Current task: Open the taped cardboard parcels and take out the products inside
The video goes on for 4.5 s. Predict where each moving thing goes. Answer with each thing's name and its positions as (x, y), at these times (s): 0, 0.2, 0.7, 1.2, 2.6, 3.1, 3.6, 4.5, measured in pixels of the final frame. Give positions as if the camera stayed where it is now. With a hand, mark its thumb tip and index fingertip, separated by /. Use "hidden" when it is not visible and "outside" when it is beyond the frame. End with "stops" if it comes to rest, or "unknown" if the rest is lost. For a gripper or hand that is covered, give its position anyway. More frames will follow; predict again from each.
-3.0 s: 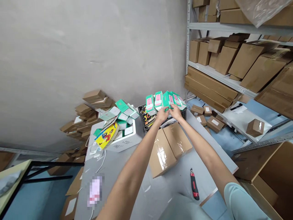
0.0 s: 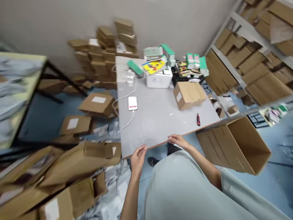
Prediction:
flat taped cardboard parcel: (196, 93) (196, 93) (196, 93) (196, 91) (188, 119) (173, 119) (174, 120) (174, 116)
left hand: (146, 147)/(145, 147) (159, 134)/(156, 136) (189, 110)/(183, 116) (201, 102)/(197, 107) (178, 113)/(174, 115) (163, 120)/(157, 120) (163, 123)/(158, 124) (165, 118)/(161, 116)
right hand: (167, 138)/(167, 139) (188, 131)/(185, 132) (203, 107)/(202, 107) (194, 98)/(200, 96) (198, 134)/(194, 118) (186, 128)/(181, 113) (186, 126)/(186, 118) (183, 110)/(182, 112)

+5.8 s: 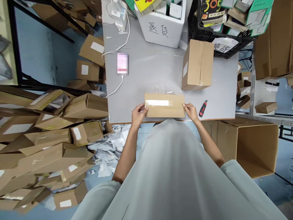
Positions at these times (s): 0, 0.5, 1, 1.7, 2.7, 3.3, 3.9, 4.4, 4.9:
flat taped cardboard parcel: (165, 106) (164, 106) (169, 99) (165, 103) (163, 105) (163, 104) (163, 102) (169, 99) (177, 101)
left hand: (148, 108)/(146, 104) (147, 106)/(146, 103) (154, 101)/(153, 99) (151, 104)/(150, 100) (145, 106)/(145, 103) (143, 109)/(148, 110) (147, 103)/(146, 102) (138, 96)/(143, 97) (162, 97)/(160, 97)
right hand: (183, 104)/(181, 109) (183, 105)/(180, 105) (188, 98)/(186, 98) (184, 103)/(182, 100) (180, 101)/(179, 105) (179, 117)/(177, 110) (180, 102)/(179, 102) (188, 98)/(184, 98) (187, 104)/(188, 98)

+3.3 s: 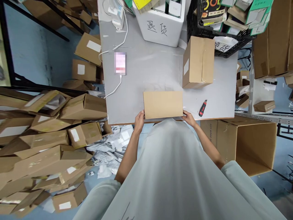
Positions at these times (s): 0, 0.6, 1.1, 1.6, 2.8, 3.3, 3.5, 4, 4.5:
flat taped cardboard parcel: (163, 105) (164, 102) (169, 99) (177, 101) (170, 102) (168, 95) (167, 97) stops
taller taped cardboard parcel with white label: (199, 62) (199, 62) (199, 62) (199, 62) (199, 62) (199, 62) (199, 62) (201, 65) (221, 76)
left hand: (143, 110)/(147, 110) (147, 103)/(145, 102) (138, 96)/(142, 98) (162, 98)/(160, 97) (156, 97)/(154, 96) (158, 108)/(156, 107) (158, 111)/(156, 108) (190, 81)/(187, 77) (209, 92)/(210, 88)
right hand: (180, 117)/(177, 110) (180, 102)/(179, 102) (188, 98)/(184, 98) (188, 105)/(189, 98) (185, 100)/(179, 104) (178, 114)/(178, 103) (177, 117)/(176, 106) (204, 79)/(206, 80) (222, 90)/(221, 90)

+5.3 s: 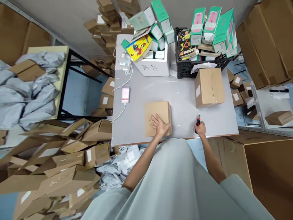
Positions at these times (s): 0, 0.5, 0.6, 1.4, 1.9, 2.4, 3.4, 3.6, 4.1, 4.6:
flat taped cardboard parcel: (157, 119) (144, 120) (143, 120) (152, 119) (156, 120) (160, 121) (156, 122) (156, 122) (157, 122) (160, 122)
red and black utility knife: (198, 123) (163, 126) (157, 126) (166, 100) (176, 111) (181, 121) (148, 123) (146, 123) (148, 123) (179, 121)
left hand: (170, 124)/(156, 114) (136, 125)/(134, 116) (135, 125)/(134, 116) (138, 125)/(139, 121) (148, 127)/(148, 123) (150, 125)/(147, 116) (151, 128)/(154, 117) stops
right hand: (195, 125)/(197, 123) (161, 120)/(163, 123) (156, 122)/(159, 123) (169, 103)/(170, 103) (177, 113)/(179, 114) (182, 122)/(184, 121) (151, 125)/(158, 123) (150, 125)/(158, 123) (156, 123)/(159, 123) (184, 121)/(186, 121)

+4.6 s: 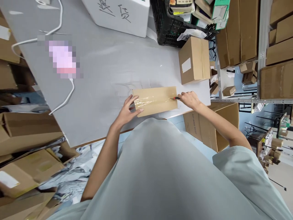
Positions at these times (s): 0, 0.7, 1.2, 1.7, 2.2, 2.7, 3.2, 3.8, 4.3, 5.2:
flat taped cardboard parcel: (155, 101) (154, 100) (156, 99) (168, 96) (175, 99) (172, 99) stops
red and black utility knife: (178, 98) (190, 97) (183, 105) (186, 103) (192, 101) (190, 102) (170, 112) (165, 108) (165, 116) (192, 99)
left hand: (143, 109)/(138, 96) (145, 107)/(138, 94) (167, 100)/(170, 86) (168, 99)/(170, 80) (165, 104)/(164, 86) (158, 106)/(156, 91) (159, 98)/(156, 92) (160, 97)/(157, 92) (158, 98)/(156, 93) (160, 100)/(151, 90)
right hand: (180, 98)/(180, 98) (190, 98)/(189, 98) (184, 105)/(180, 109) (184, 101)/(182, 103) (189, 101)/(188, 100) (186, 103)/(188, 99) (170, 115)/(167, 107) (168, 113)/(166, 106) (173, 126)/(169, 119) (189, 99)/(187, 103)

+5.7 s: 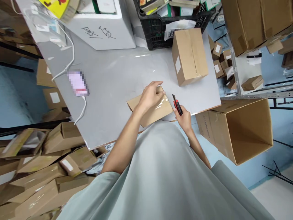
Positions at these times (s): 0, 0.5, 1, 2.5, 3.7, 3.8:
red and black utility knife: (178, 106) (175, 107) (171, 103) (180, 99) (170, 99) (161, 105)
left hand: (163, 92)/(164, 84) (164, 91)/(164, 85) (164, 91)/(165, 86) (145, 114)/(130, 101) (138, 112)/(136, 101) (138, 113)/(137, 101)
right hand: (174, 108)/(174, 107) (174, 110)/(173, 103) (172, 109)/(173, 101) (176, 97)/(177, 101) (167, 102)/(170, 101) (159, 107)/(160, 104)

